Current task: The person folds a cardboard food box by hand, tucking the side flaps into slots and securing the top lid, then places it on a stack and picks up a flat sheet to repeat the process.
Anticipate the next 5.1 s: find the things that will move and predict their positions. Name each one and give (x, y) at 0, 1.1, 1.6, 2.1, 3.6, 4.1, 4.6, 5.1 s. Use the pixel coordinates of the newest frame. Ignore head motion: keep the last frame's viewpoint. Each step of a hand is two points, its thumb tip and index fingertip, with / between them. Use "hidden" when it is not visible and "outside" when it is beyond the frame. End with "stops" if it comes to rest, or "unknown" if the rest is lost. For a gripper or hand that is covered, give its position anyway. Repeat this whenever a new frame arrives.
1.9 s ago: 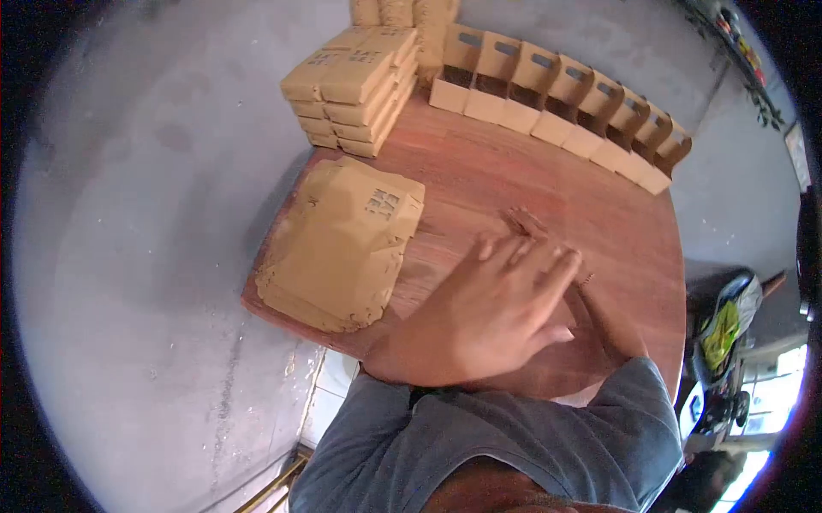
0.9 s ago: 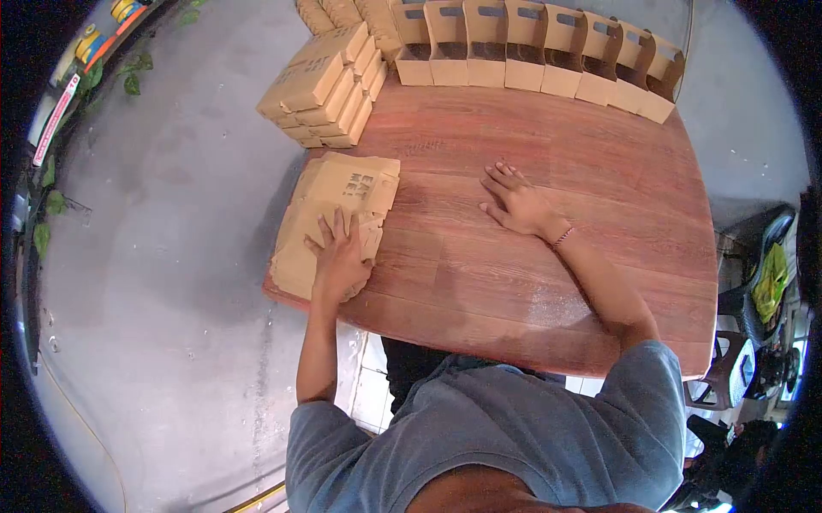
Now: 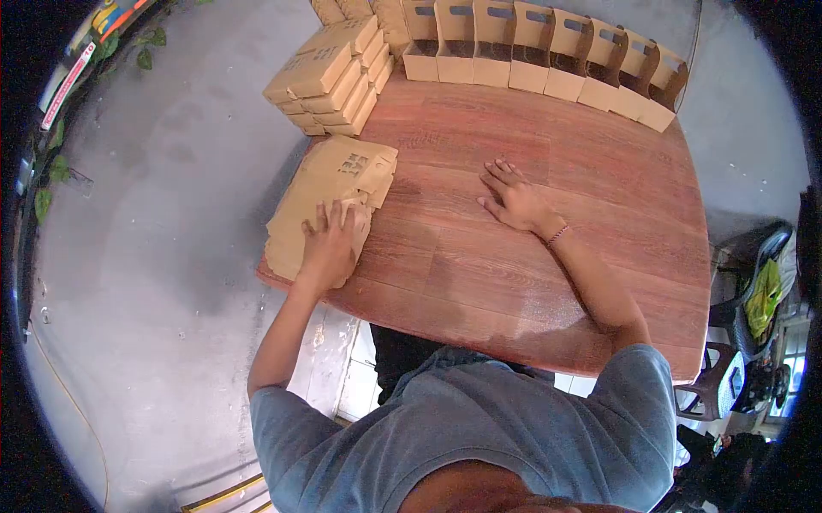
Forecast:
flat cardboard box blank printed EAT ME: (330, 205) (332, 205) (331, 207) (332, 207) (486, 219) stops
flat cardboard box blank printed EAT ME: hidden hidden hidden hidden (323, 209) (323, 209) (322, 213) (340, 198)
left hand: (342, 246)/(350, 207) (341, 256)/(334, 214) (341, 249)/(330, 206) (323, 267)/(321, 223) (366, 270)/(358, 245) (349, 267)/(336, 236) (329, 255)/(322, 251) (348, 234)/(344, 224)
right hand: (483, 200)/(486, 173) (483, 199)/(486, 175) (483, 200)/(485, 174) (482, 199)/(486, 175) (521, 281)/(508, 248) (514, 300)/(499, 247) (511, 273)/(496, 235) (360, 212)/(325, 191)

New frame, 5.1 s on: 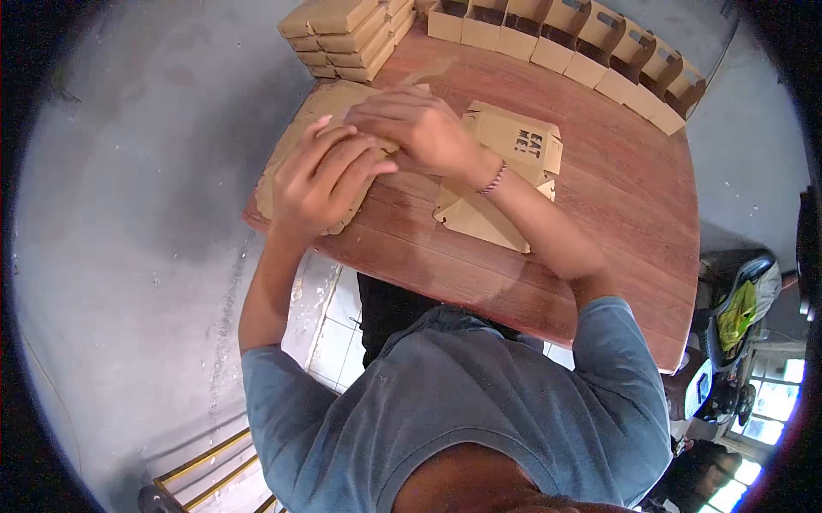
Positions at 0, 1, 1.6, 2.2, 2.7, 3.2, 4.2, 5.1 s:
flat cardboard box blank printed EAT ME: (366, 128) (496, 178) (496, 178) (496, 178) hidden hidden hidden hidden
flat cardboard box blank printed EAT ME: hidden (334, 148) (331, 141) (367, 131) (482, 161) (490, 177) hidden hidden
foldable cardboard food box printed EAT ME: hidden hidden hidden hidden (331, 150) (331, 150) (496, 178) (549, 131)
left hand: (378, 164)/(378, 151) (341, 209)/(328, 178) (316, 176)/(312, 173) (345, 163)/(331, 161) (337, 209)/(326, 180) (331, 200)/(326, 186) (534, 250)/(529, 239) (527, 92)/(516, 29)
right hand: (385, 147)/(354, 116) (520, 269)/(512, 215) (522, 224)/(518, 198) (385, 143)/(351, 120) (521, 197)/(510, 172) (519, 252)/(503, 204) (562, 171)/(570, 145) (623, 100)/(628, 70)

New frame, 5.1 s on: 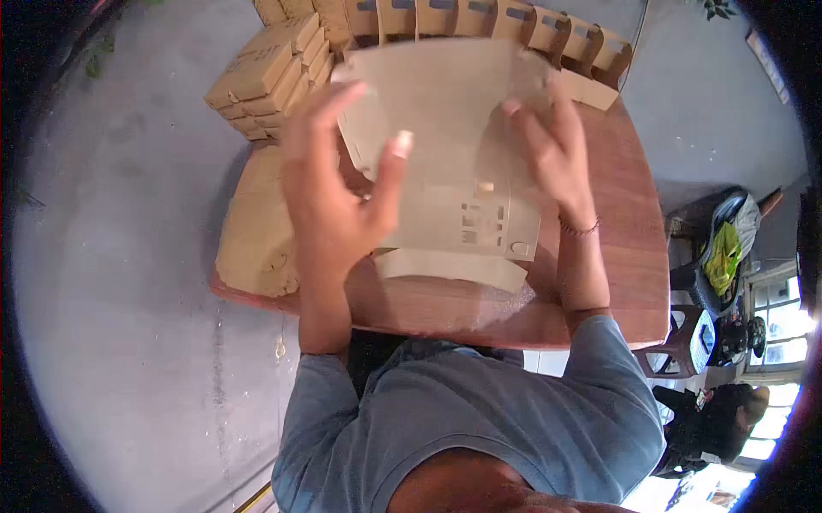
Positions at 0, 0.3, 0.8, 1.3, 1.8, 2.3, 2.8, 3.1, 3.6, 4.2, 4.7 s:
foldable cardboard food box printed EAT ME: (450, 156) (438, 160) (449, 131) (462, 116) (452, 150) (455, 167) (454, 183) (456, 176) (459, 189) (428, 144) (433, 86)
left hand: (396, 136)/(363, 82) (436, 127)/(425, 56) (513, 219)/(505, 98) (458, 142)/(456, 117) (444, 126)/(439, 121) (449, 132)/(449, 130) (458, 150)/(451, 150) (458, 148)/(453, 150) (469, 170)/(461, 163) (433, 147)/(430, 131) (447, 106)/(394, 71)
right hand: (517, 102)/(518, 68) (487, 137)/(472, 85) (557, 94)/(520, 66) (488, 105)/(493, 59) (483, 131)/(464, 107) (489, 149)/(475, 131) (501, 171)/(483, 152) (494, 169)/(481, 152) (493, 170)/(480, 134) (480, 164)/(493, 153) (460, 136)/(470, 108)

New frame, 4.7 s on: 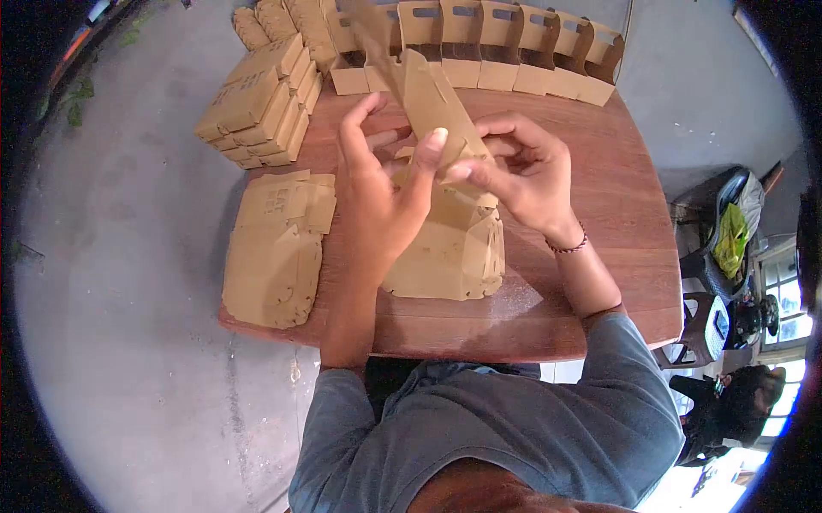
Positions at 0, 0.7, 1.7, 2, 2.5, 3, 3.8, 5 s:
foldable cardboard food box printed EAT ME: (424, 109) (410, 110) (459, 167) (455, 175) (455, 179) (453, 177) (467, 152) (468, 94)
left hand: (440, 134)/(380, 98) (423, 122)/(374, 91) (408, 148)/(419, 135) (407, 179)/(435, 155) (407, 180)/(428, 173) (408, 185)/(433, 168) (427, 160)/(419, 120) (374, 143)/(360, 165)
right hand: (457, 167)/(466, 132) (458, 177)/(462, 135) (456, 153)/(447, 144) (459, 156)/(451, 157) (457, 162)/(448, 163) (455, 160)/(446, 157) (459, 173)/(460, 144) (586, 126)/(584, 134)

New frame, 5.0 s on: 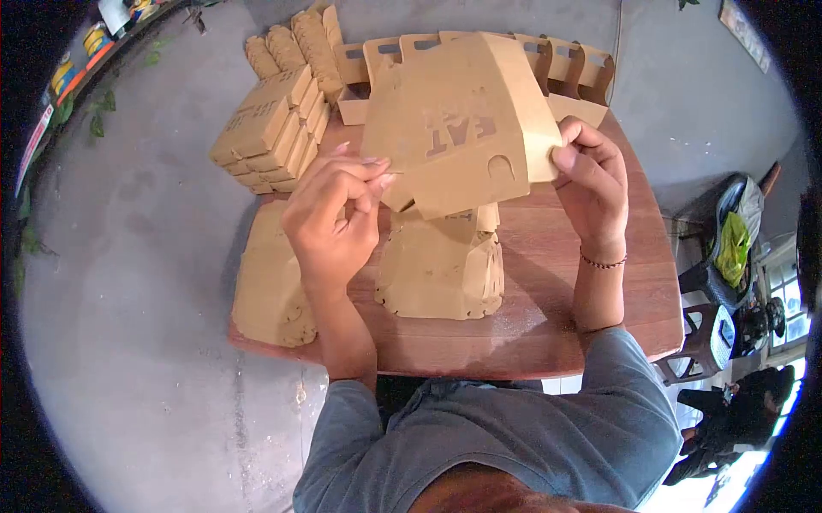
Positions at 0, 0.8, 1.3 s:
foldable cardboard food box printed EAT ME: (456, 128) (471, 162) (470, 181)
left hand: (378, 172)/(366, 191) (437, 177)/(426, 164) (439, 181)/(424, 174)
right hand: (560, 149)/(559, 156) (480, 170)/(486, 163) (467, 186)/(471, 177)

